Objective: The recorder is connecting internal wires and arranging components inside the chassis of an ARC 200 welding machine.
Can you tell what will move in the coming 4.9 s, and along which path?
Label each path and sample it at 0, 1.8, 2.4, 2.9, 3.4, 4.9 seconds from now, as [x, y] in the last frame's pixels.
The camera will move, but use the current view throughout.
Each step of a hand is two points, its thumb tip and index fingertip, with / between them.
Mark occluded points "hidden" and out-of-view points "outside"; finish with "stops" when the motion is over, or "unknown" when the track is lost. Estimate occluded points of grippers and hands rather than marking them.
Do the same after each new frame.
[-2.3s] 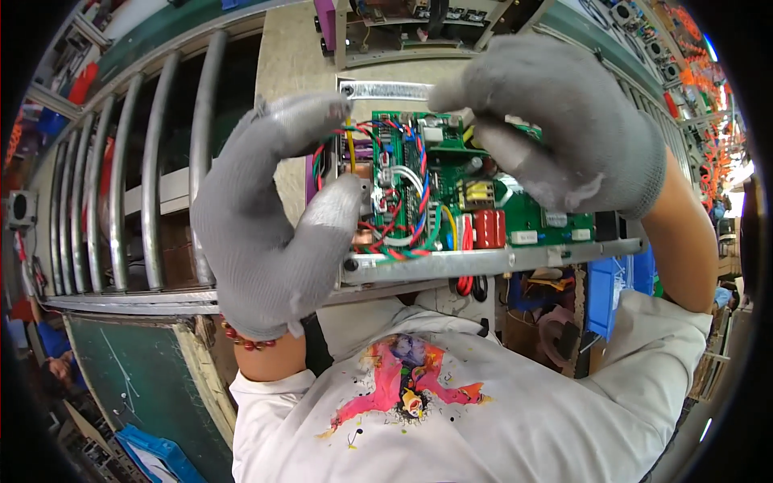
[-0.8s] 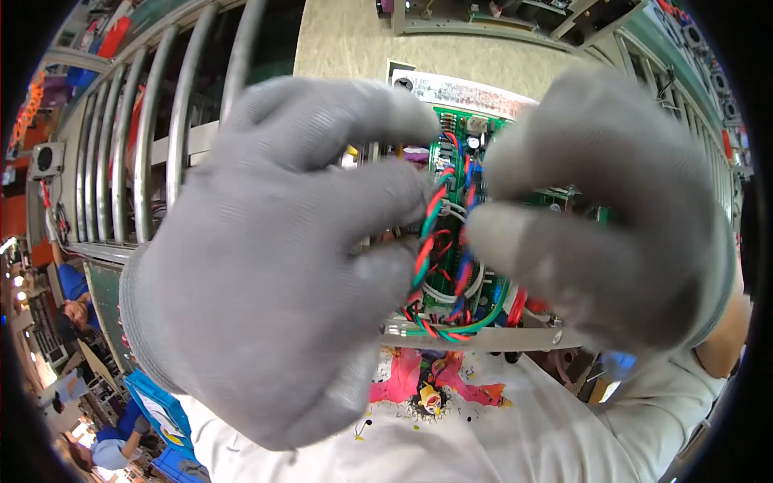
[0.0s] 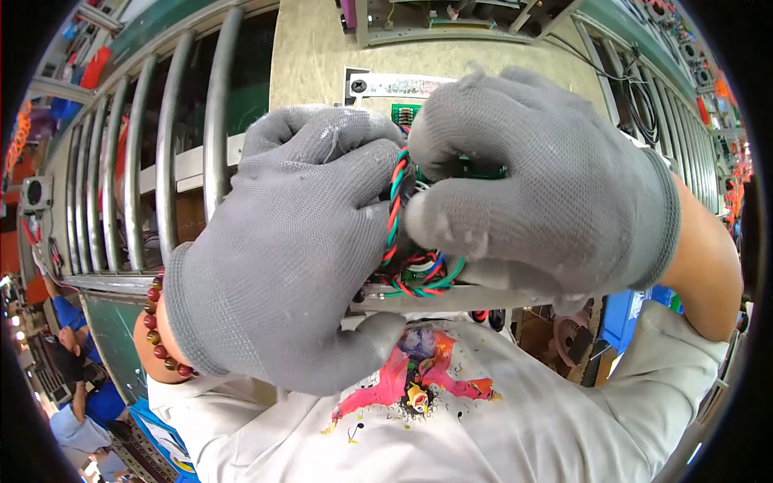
twisted red and green wire: [394, 211] [377, 166] [390, 150] hidden hidden [356, 154]
left hand: [366, 316]/[421, 233] [373, 238]/[402, 200] [395, 203]/[354, 172] [294, 157]/[290, 134] [343, 184]/[339, 160] [367, 206]/[361, 184]
right hand: [463, 262]/[433, 234] [461, 244]/[449, 229] [460, 260]/[448, 217] [495, 353]/[510, 314] [621, 282]/[622, 280] [489, 278]/[492, 262]

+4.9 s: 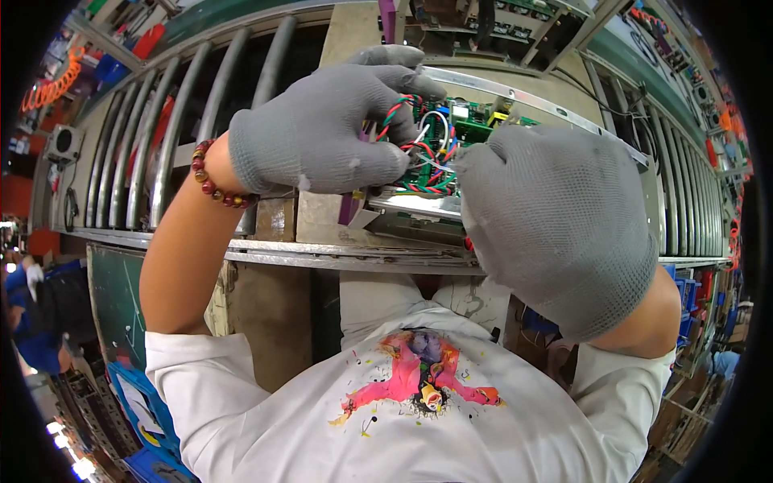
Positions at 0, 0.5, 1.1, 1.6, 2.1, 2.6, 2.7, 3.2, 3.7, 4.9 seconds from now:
twisted red and green wire: [390, 118] [428, 128] hidden hidden [411, 162] stops
white cable tie: [437, 165] hidden hidden hidden hidden hidden hidden [402, 102] [437, 125] [439, 108]
left hand: [393, 156]/[390, 143] [424, 157]/[406, 132] [445, 153]/[431, 121] [434, 163]/[413, 139] [390, 156]/[426, 106] [404, 158]/[407, 136] [402, 152]/[401, 133] [391, 83]/[396, 82] [378, 132]/[405, 114] [436, 126]/[422, 76]
right hand: [480, 204]/[480, 182] [473, 178]/[466, 155] [488, 150]/[477, 136] [486, 147]/[478, 135] [477, 169]/[488, 161] [472, 166]/[473, 154] [470, 167]/[472, 154] [456, 142]/[455, 128] [461, 144]/[463, 119] [482, 125]/[468, 108]

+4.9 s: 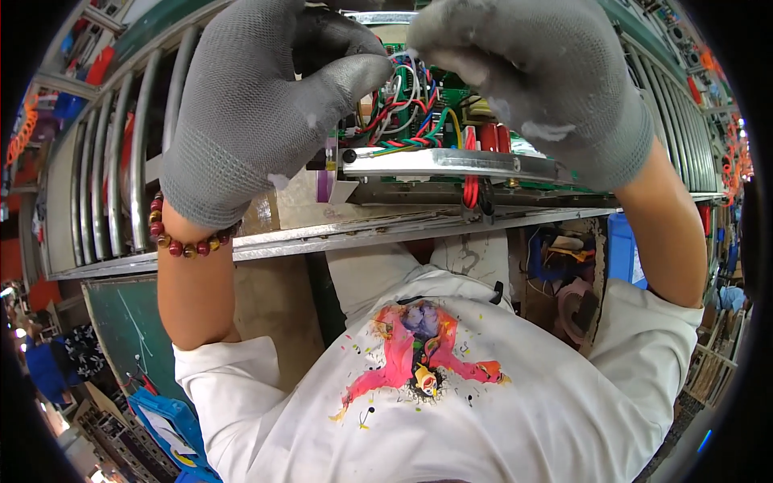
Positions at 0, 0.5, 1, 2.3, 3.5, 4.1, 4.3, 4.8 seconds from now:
white cable tie: [401, 54] [413, 46] [410, 19] outside stops
left hand: [401, 74]/[376, 23] [389, 54]/[381, 24] [362, 83]/[362, 61] [360, 141]/[365, 89] [325, 139]/[337, 110] [329, 167]/[365, 126] [348, 144]/[381, 115] [370, 103]/[388, 90]
right hand: [456, 66]/[436, 49] [433, 59]/[431, 31] [397, 27]/[388, 19] [533, 122]/[525, 107] [519, 281]/[515, 251] [590, 149]/[575, 113] [464, 118]/[446, 98] [437, 96]/[428, 81]

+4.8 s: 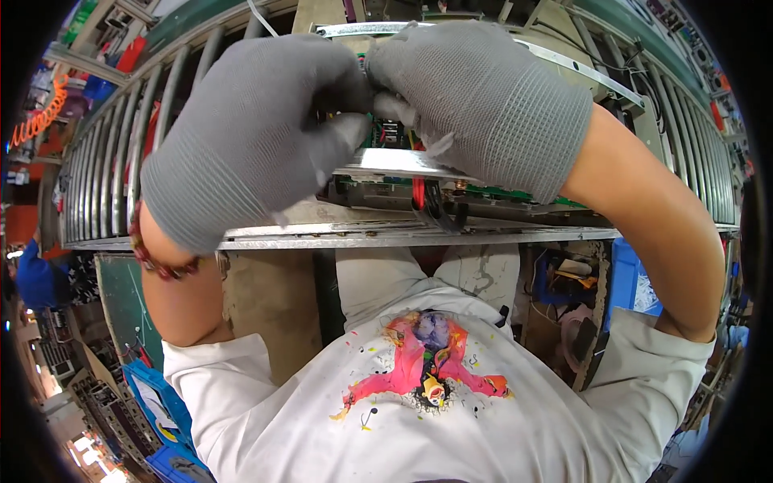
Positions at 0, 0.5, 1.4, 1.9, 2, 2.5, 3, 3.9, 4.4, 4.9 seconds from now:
left hand: [335, 105]/[351, 94] [313, 128]/[318, 85] [265, 136]/[266, 105] [340, 161]/[338, 122] [375, 163]/[347, 126] [504, 198]/[476, 107] [331, 146]/[330, 87] [351, 165]/[364, 130] [364, 176]/[368, 154] [379, 206]/[360, 195]
right hand: [409, 100]/[403, 86] [350, 148]/[352, 132] [299, 190]/[282, 157] [399, 149]/[386, 136] [405, 155]/[390, 141] [711, 227]/[709, 175] [652, 298]/[659, 288] [661, 286]/[661, 286] [685, 84]/[674, 49] [410, 135]/[402, 132]

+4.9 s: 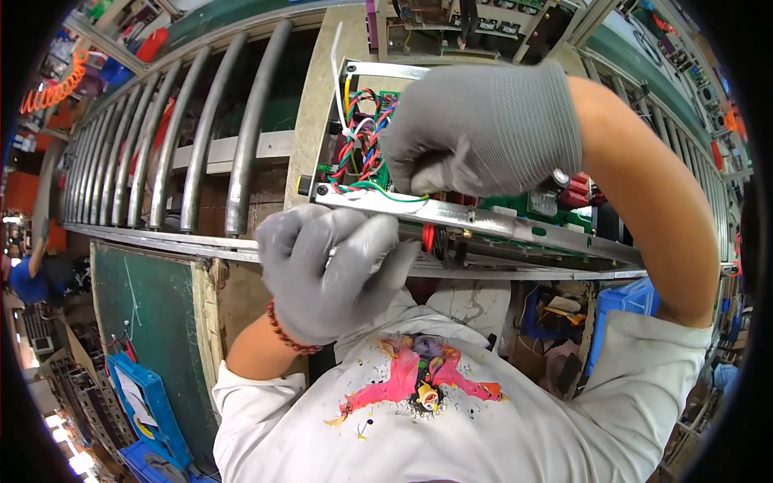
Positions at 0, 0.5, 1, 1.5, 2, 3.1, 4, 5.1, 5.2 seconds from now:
open welding machine chassis with green circuit board: [471, 175] [471, 175] [489, 158] [430, 134] [232, 124] [107, 188] hidden hidden hidden
coiled black power cord: hidden hidden hidden hidden [508, 263] [327, 225] hidden hidden hidden
left hand: [396, 240]/[384, 231] [361, 241]/[318, 196] [375, 199]/[353, 162] [278, 175]/[255, 147] [150, 182]/[140, 170] [234, 253]/[210, 222] [166, 101]/[172, 90] [586, 450]/[593, 443] [587, 448]/[594, 441]
right hand: [432, 177]/[424, 172] [692, 131]/[696, 97] [579, 171]/[570, 153] [558, 162]/[543, 147] [417, 43]/[397, 37] [333, 213]/[343, 160] [430, 270]/[423, 245] [583, 450]/[584, 454] [580, 451]/[583, 454]

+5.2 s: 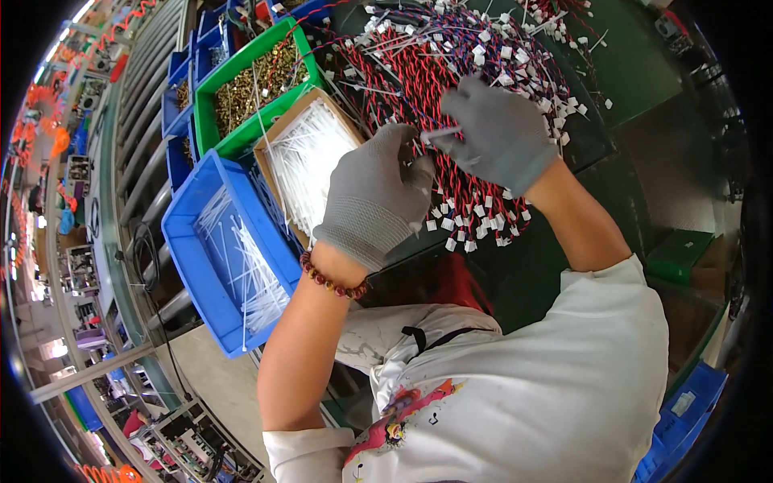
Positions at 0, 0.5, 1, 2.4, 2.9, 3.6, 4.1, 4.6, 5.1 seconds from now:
purple twisted wire harness with white connectors: hidden [334, 107] [263, 132] outside outside hidden hidden hidden hidden
bunch of translucent cable ties: hidden hidden hidden hidden hidden hidden hidden [234, 230] [177, 229]
left hand: [423, 163]/[409, 140] [366, 92]/[382, 95] [287, 130]/[318, 119] outside/[261, 481] outside outside [267, 253]/[249, 258] [245, 241]/[249, 239] [183, 213]/[195, 214]
right hand: [449, 130]/[454, 106] [418, 164]/[426, 143] [499, 29]/[515, 36] [276, 439]/[266, 430] [357, 472]/[354, 474] [344, 443]/[328, 447] [347, 298]/[327, 287] [316, 157]/[338, 132] [318, 124]/[344, 116]

